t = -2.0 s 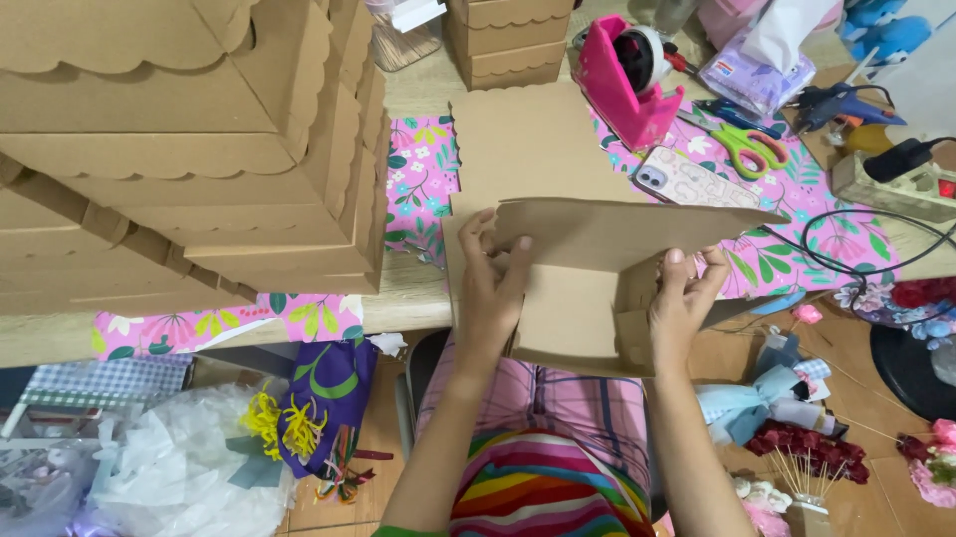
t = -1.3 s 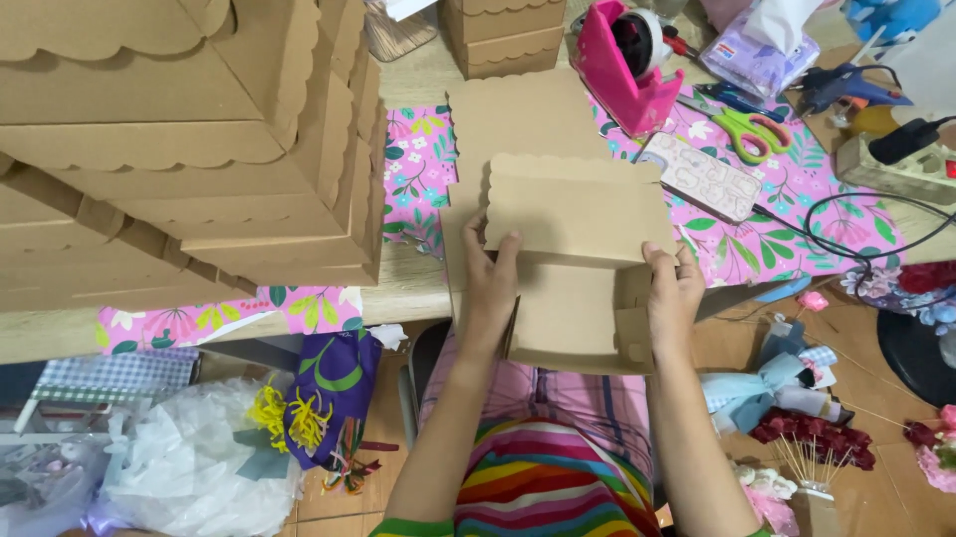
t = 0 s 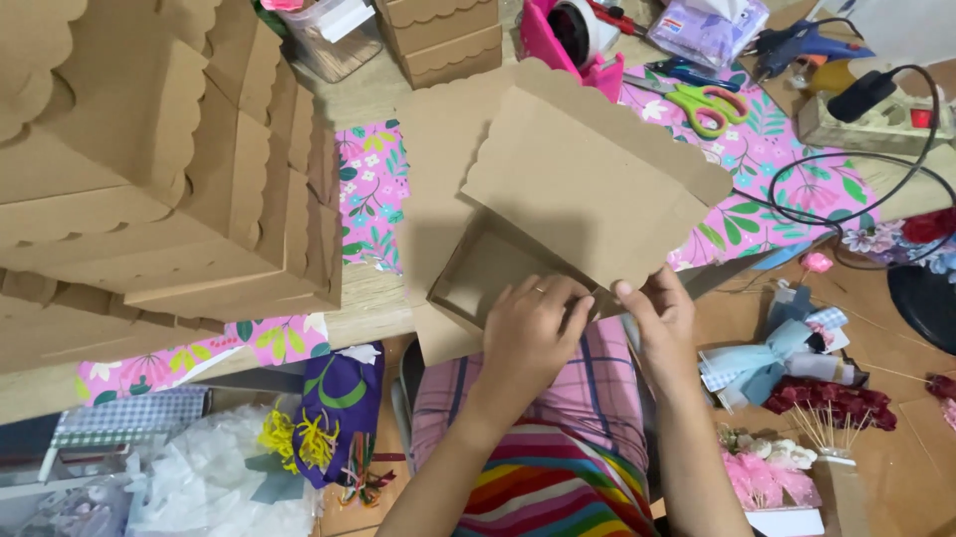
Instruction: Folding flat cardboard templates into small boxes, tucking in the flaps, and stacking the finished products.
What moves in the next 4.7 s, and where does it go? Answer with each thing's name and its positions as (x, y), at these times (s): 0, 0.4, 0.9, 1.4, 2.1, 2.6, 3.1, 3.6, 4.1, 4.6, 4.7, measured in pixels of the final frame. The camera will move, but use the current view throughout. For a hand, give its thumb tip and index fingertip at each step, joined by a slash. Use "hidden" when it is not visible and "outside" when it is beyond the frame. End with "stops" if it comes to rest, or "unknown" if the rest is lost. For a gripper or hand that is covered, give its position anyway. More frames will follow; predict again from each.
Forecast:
brown cardboard box with scalloped lid: (556, 231) (559, 230) (556, 216) (556, 216) (558, 217) (575, 223) (567, 223) (543, 226) (523, 258) (502, 258) (493, 245)
left hand: (590, 299)/(585, 296) (594, 293)/(588, 293) (596, 275)/(592, 275) (596, 272)/(589, 274) (611, 281)/(602, 284) (611, 294)/(611, 293) (610, 294)/(592, 300) (620, 356)/(604, 307) (516, 343)/(511, 328) (557, 310)/(550, 307) (550, 300)/(538, 301)
right hand: (617, 281)/(621, 271) (588, 303)/(592, 308) (600, 298)/(595, 295) (599, 302)/(598, 301) (597, 297)/(592, 300) (594, 298)/(595, 305) (593, 282)/(600, 285) (623, 247)/(625, 246) (546, 191)/(541, 185) (573, 195)/(565, 190) (635, 234)/(633, 229)

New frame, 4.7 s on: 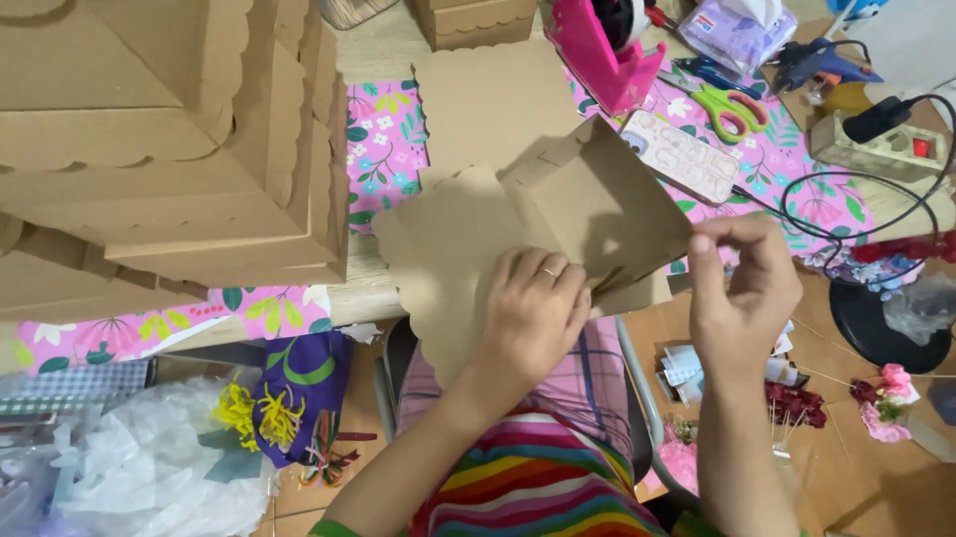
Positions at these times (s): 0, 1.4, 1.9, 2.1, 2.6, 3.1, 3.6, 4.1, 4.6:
brown cardboard box with scalloped lid: (530, 231) (551, 235) (555, 234) (557, 235) (558, 235) (559, 236) (549, 237) stops
left hand: (586, 294)/(574, 294) (585, 287)/(585, 283) (591, 287)/(592, 283) (592, 286)/(593, 282) (595, 286)/(596, 282) (597, 290)/(598, 284) (595, 291)/(595, 286) (592, 297)/(594, 294) (607, 304)/(590, 277)
right hand: (692, 234)/(692, 229) (606, 293)/(613, 305) (612, 292)/(618, 305) (612, 291)/(618, 304) (613, 290)/(618, 305) (608, 291)/(613, 306) (597, 298)/(606, 296) (590, 296)/(594, 297) (588, 297)/(601, 299)

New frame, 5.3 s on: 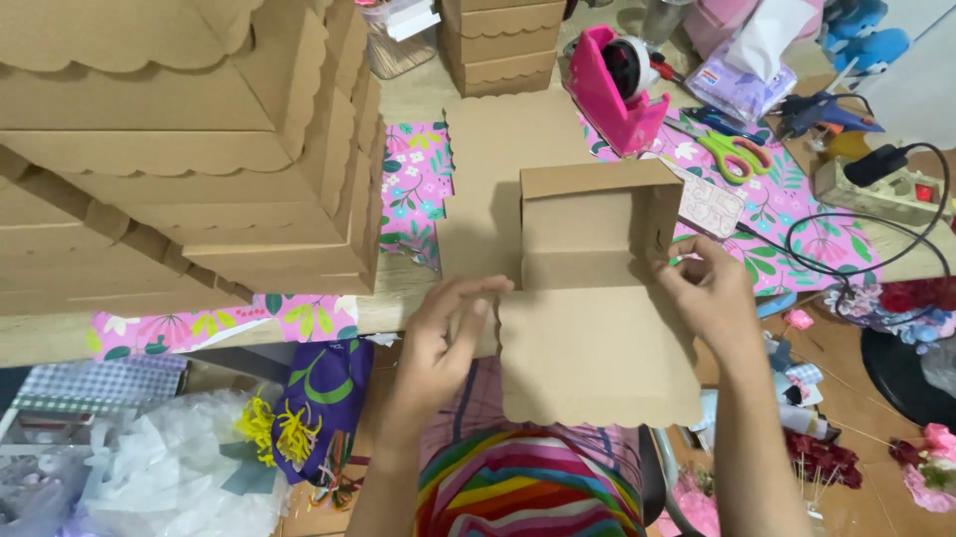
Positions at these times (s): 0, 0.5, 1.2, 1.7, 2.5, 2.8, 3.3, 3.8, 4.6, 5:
brown cardboard box with scalloped lid: (595, 283) (603, 285) (608, 285) (622, 301) (604, 299) (604, 309) (608, 316) (611, 321) stops
left hand: (481, 300)/(509, 282) (494, 343)/(529, 292) (516, 352)/(493, 293) (580, 356)/(534, 298) (592, 350)/(594, 297) (556, 344)/(538, 281) (552, 329)/(529, 263) (553, 334)/(530, 305) (549, 330)/(529, 312) (547, 331)/(526, 315)
right hand: (664, 274)/(669, 261) (671, 252)/(656, 269) (748, 266)/(695, 257) (826, 342)/(703, 253) (680, 326)/(676, 301) (726, 352)/(732, 307) (750, 343)/(745, 327) (754, 340)/(761, 334) (728, 334)/(747, 304) (735, 336)/(739, 330)

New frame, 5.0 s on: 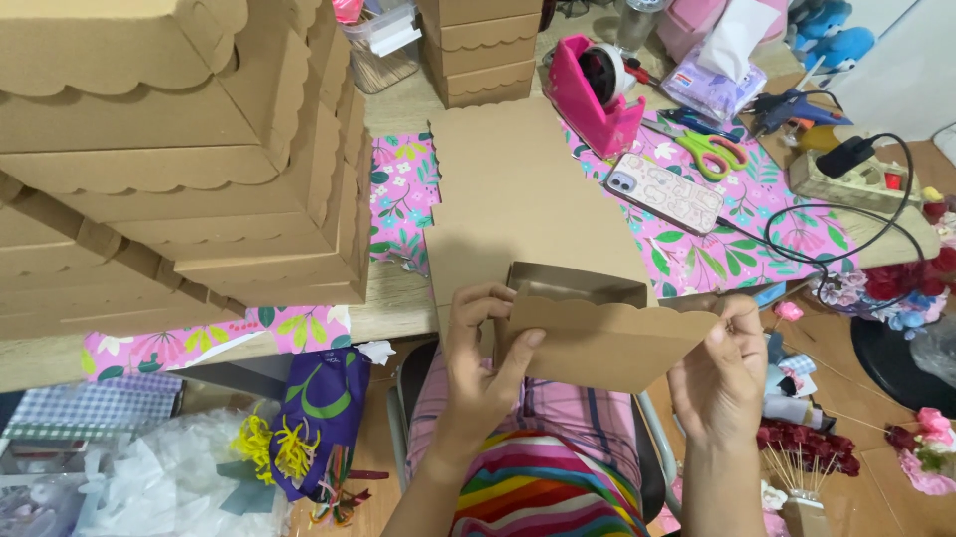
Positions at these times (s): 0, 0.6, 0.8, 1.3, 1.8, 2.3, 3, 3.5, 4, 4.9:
brown cardboard box with scalloped lid: (595, 327) (602, 289) (586, 255) (578, 263) (576, 265) (577, 265) (581, 262) (601, 257) (563, 246) (528, 219)
left hand: (533, 332)/(511, 317) (554, 278)/(521, 259) (537, 236)/(508, 224) (533, 275)/(496, 261) (533, 276)/(498, 260) (509, 271)/(491, 241) (533, 286)/(534, 251) (549, 282)/(543, 249) (607, 344)/(613, 310) (563, 327)/(557, 326)
right hand: (715, 329)/(719, 323) (733, 257)/(737, 243) (721, 222)/(727, 205) (715, 251)/(705, 248) (721, 283)/(705, 260) (705, 279)/(709, 261) (652, 337)/(690, 299) (675, 328)/(720, 306) (616, 336)/(636, 317) (579, 323)/(606, 286)

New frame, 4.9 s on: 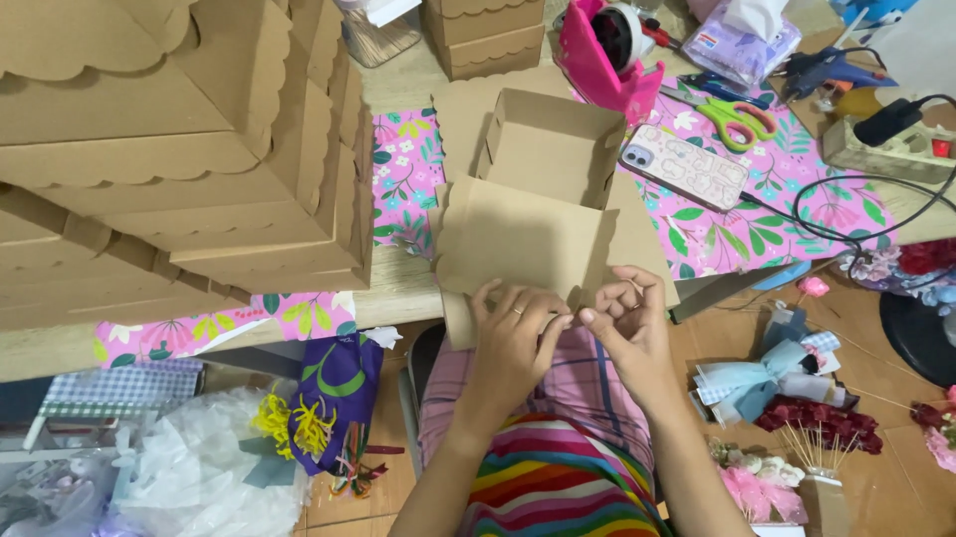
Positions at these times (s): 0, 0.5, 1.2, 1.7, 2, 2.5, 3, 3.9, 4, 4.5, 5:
brown cardboard box with scalloped lid: (535, 201) (531, 201) (533, 201) (536, 204) (536, 209) (537, 211) (542, 217) (540, 226) (543, 231) (564, 225) (571, 221)
left hand: (571, 315)/(564, 314) (567, 314)/(576, 301) (571, 316)/(583, 312) (565, 317)/(579, 313) (575, 319)/(585, 318) (574, 324)/(583, 326) (572, 333)/(585, 319) (453, 304)/(447, 326) (467, 309)/(465, 326) (521, 322)/(518, 337) (530, 322)/(535, 324)
right hand: (589, 311)/(617, 271) (589, 309)/(611, 276) (594, 310)/(611, 283) (599, 302)/(604, 293) (596, 306)/(592, 311) (591, 310)/(589, 316) (611, 296)/(609, 308) (561, 355)/(557, 353) (554, 351)/(555, 356) (547, 337)/(553, 334) (548, 331)/(549, 329)

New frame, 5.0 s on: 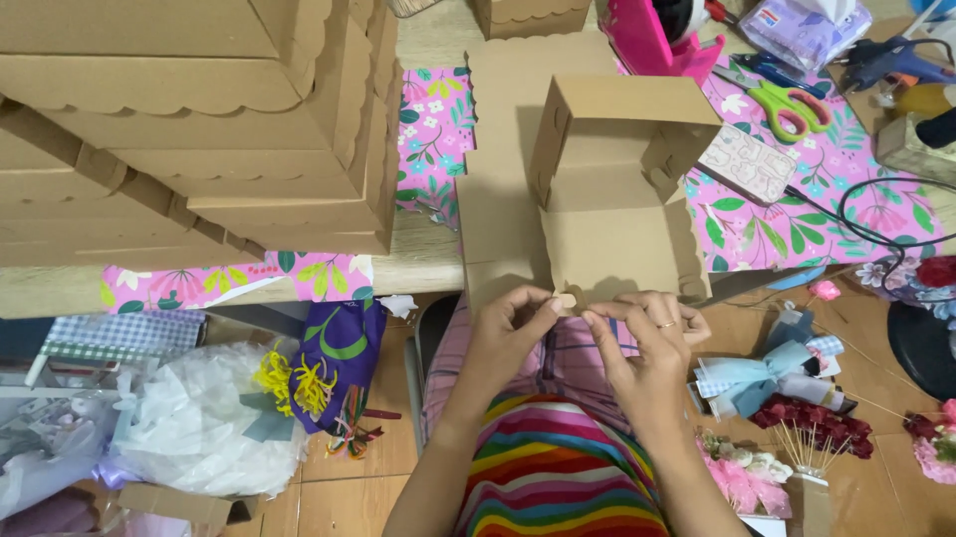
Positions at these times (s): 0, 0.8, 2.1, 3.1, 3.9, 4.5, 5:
brown cardboard box with scalloped lid: (620, 198) (647, 183) (637, 188) (635, 191) (649, 191) (633, 205) (645, 204)
left hand: (562, 302)/(566, 305) (585, 299)/(592, 311) (596, 303)/(597, 314) (585, 297)/(591, 301) (585, 301)/(586, 316) (562, 302)/(544, 304) (556, 303)/(549, 299)
right hand: (585, 314)/(587, 312) (594, 319)/(603, 321) (610, 317)/(616, 303) (593, 309)/(597, 304) (589, 309)/(584, 310) (575, 323)/(561, 312) (556, 306)/(556, 305)

